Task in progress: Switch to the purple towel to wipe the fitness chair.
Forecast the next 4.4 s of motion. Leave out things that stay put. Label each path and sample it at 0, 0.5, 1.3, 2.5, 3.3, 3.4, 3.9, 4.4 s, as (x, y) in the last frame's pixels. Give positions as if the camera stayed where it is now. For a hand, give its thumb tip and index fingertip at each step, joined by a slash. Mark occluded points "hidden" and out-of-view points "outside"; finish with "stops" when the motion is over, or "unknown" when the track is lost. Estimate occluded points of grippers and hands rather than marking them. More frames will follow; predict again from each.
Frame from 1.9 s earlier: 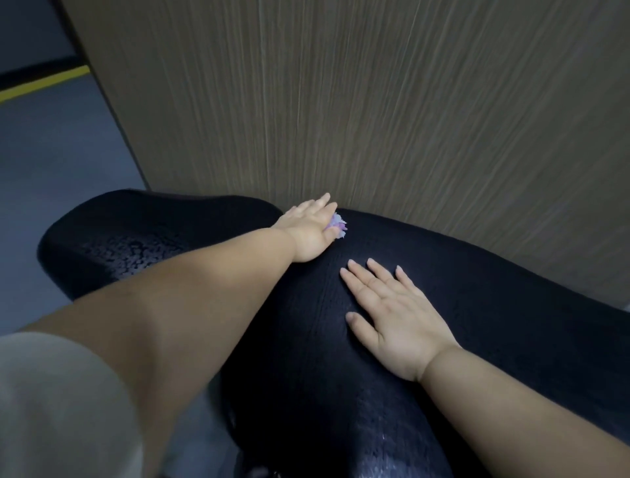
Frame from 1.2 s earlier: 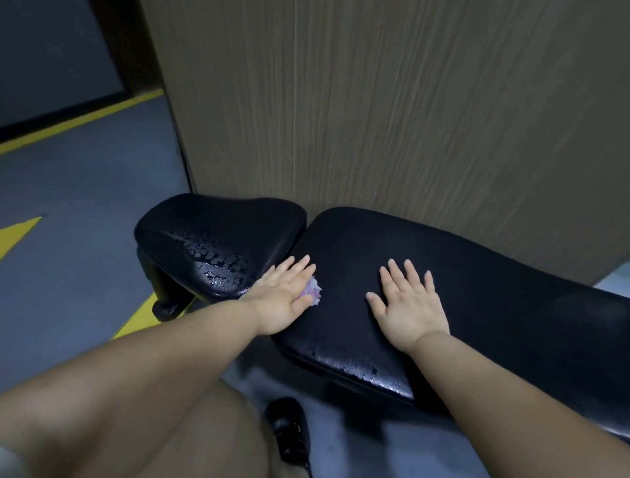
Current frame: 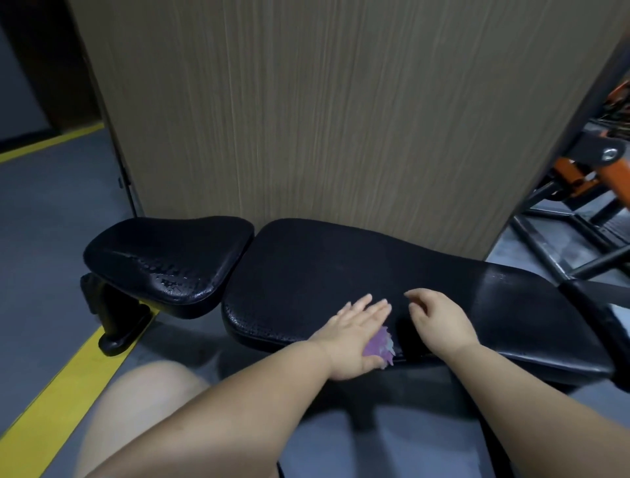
purple towel: (379, 346) (365, 339) (375, 358) (449, 354) (402, 360) (427, 355) (383, 364) (469, 359)
left hand: (385, 356)/(389, 302) (355, 334)/(343, 297) (349, 313)/(356, 292) (348, 314)/(356, 292) (348, 314)/(357, 291) (348, 314)/(357, 291) (353, 315)/(359, 290) (357, 316)/(359, 291)
right hand: (413, 303)/(403, 292) (363, 342)/(371, 328) (380, 369)/(374, 327) (445, 397)/(435, 323) (402, 347)/(399, 314) (428, 351)/(427, 312) (381, 387)/(382, 322) (470, 374)/(464, 319)

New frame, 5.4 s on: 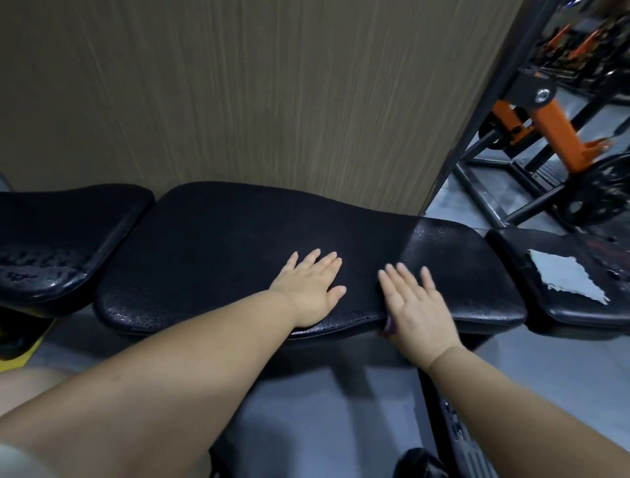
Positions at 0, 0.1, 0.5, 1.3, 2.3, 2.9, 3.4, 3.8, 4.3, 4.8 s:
purple towel: (388, 324) (369, 327) (443, 320) (430, 325) (470, 329) (422, 325) (456, 316) (485, 308) (511, 290) (516, 290)
left hand: (341, 283)/(338, 255) (343, 276)/(339, 253) (347, 282)/(341, 253) (349, 282)/(343, 250) (350, 282)/(346, 250) (353, 283)/(346, 251) (418, 286)/(406, 251) stops
right hand: (397, 331)/(391, 276) (373, 325)/(364, 277) (447, 313)/(440, 283) (431, 316)/(420, 283) (476, 327)/(463, 282) (424, 321)/(414, 285) (487, 353)/(497, 285) (462, 298)/(469, 277) (498, 277)/(508, 268) (513, 287)/(512, 285)

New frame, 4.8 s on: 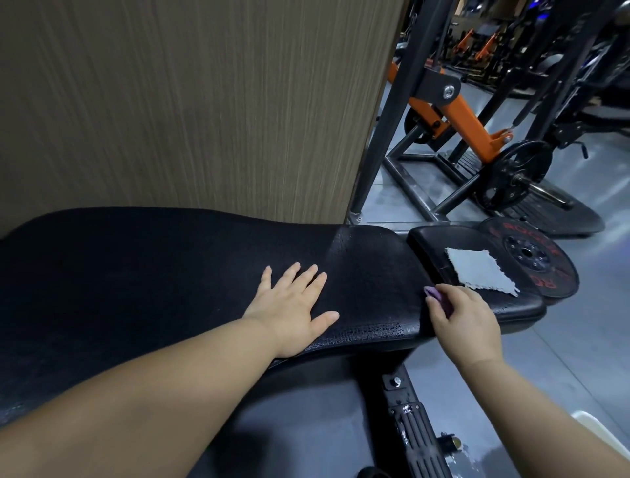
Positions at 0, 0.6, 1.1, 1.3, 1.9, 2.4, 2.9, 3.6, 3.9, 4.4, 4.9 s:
purple towel: (435, 296) (419, 269) (411, 253) (419, 267) (408, 242) (417, 259) (409, 247) (391, 227) (396, 230) (350, 218) (363, 220)
left hand: (334, 310)/(323, 270) (343, 303)/(337, 263) (343, 302)/(339, 263) (344, 302)/(338, 262) (344, 301)/(339, 262) (344, 301)/(338, 261) (345, 300)/(340, 262) (346, 285)/(344, 252) (344, 275)/(347, 248) (320, 260)/(321, 230) (321, 260)/(321, 230)
right hand: (431, 294)/(432, 291) (432, 272)/(420, 263) (424, 259)/(413, 247) (439, 276)/(421, 258) (415, 245)/(406, 241) (429, 263)/(419, 251) (418, 251)/(409, 243) (401, 234)/(391, 226) (406, 234)/(398, 225) (353, 217)/(346, 219) (373, 218)/(367, 220)

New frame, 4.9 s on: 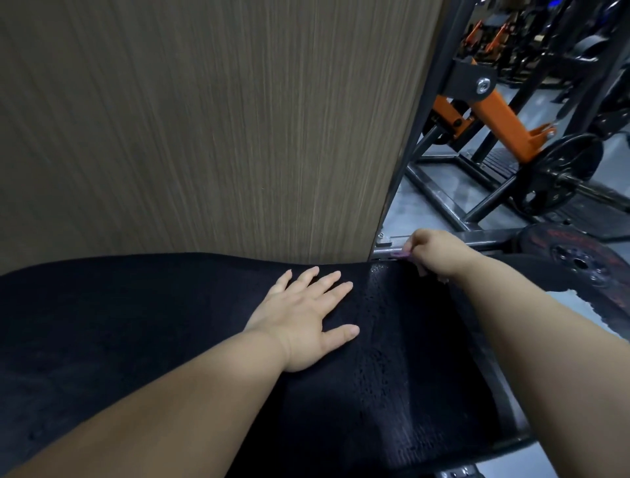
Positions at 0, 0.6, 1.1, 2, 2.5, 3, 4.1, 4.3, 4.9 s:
purple towel: (402, 254) (389, 260) (380, 264) hidden hidden hidden hidden hidden hidden
left hand: (356, 323)/(351, 276) (356, 322)/(351, 276) (355, 322)/(350, 277) (310, 315)/(302, 270) (308, 316)/(300, 271) (258, 300)/(253, 258) (210, 299)/(203, 253) (210, 299)/(203, 254) (147, 304)/(152, 258)
right hand: (415, 252)/(407, 255) (340, 252)/(335, 251) (383, 251)/(386, 261) (348, 252)/(355, 267) (335, 251)/(342, 262) (343, 253)/(351, 269) (255, 246)/(264, 257) (232, 245)/(247, 259) (308, 250)/(321, 261)

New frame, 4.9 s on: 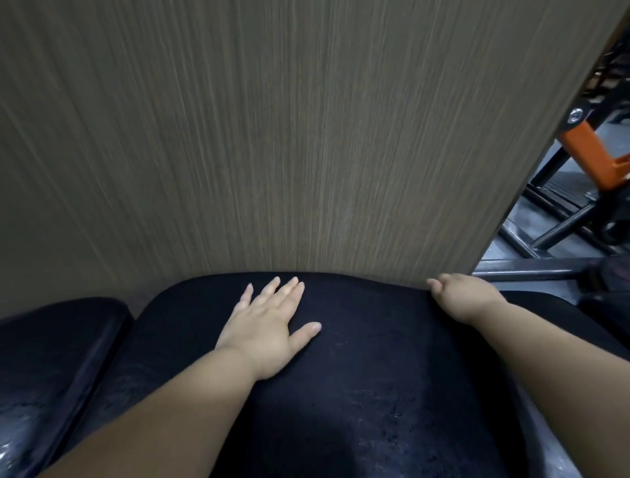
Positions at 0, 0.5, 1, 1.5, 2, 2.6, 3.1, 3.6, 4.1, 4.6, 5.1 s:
purple towel: hidden (304, 267) hidden hidden hidden (250, 272) (235, 272) (221, 272) (287, 269) (195, 273) (214, 273)
left hand: (316, 320)/(301, 276) (314, 315)/(295, 272) (262, 321)/(245, 281) (256, 320)/(241, 275) (259, 318)/(231, 276) (258, 319)/(226, 276) (204, 352)/(184, 295) (214, 343)/(187, 292) (213, 341)/(185, 296) (204, 334)/(163, 295) (188, 364)/(156, 316)
right hand: (431, 276)/(437, 286) (308, 262)/(311, 267) (375, 272)/(385, 286) (269, 263)/(279, 270) (349, 266)/(359, 281) (251, 265)/(257, 279) (337, 266)/(346, 274) (219, 268)/(227, 271) (287, 269)/(288, 270) (197, 273)/(202, 273) (218, 272)/(223, 273)

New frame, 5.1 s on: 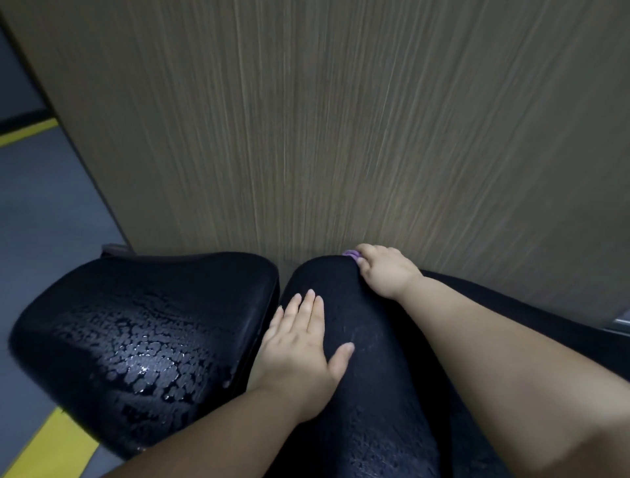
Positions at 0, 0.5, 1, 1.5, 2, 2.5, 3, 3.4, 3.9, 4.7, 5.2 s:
purple towel: (351, 255) (295, 275) (318, 266) hidden hidden hidden hidden hidden hidden hidden hidden
left hand: (351, 334)/(319, 284) (313, 297)/(293, 275) (317, 261)/(309, 268) (315, 264)/(312, 261) (291, 295)/(295, 266) (300, 309)/(297, 278) (276, 326)/(301, 283) (264, 357)/(287, 305) (242, 421)/(265, 354) (242, 444)/(263, 370) outside/(236, 462)
right hand: (358, 255)/(357, 257) (310, 268)/(284, 263) (337, 282)/(328, 234) (340, 285)/(334, 248) (337, 282)/(330, 249) (337, 282)/(328, 254) (335, 281)/(326, 257) (339, 294)/(330, 266) (341, 347)/(337, 308) (342, 380)/(337, 333) (369, 435)/(357, 377)

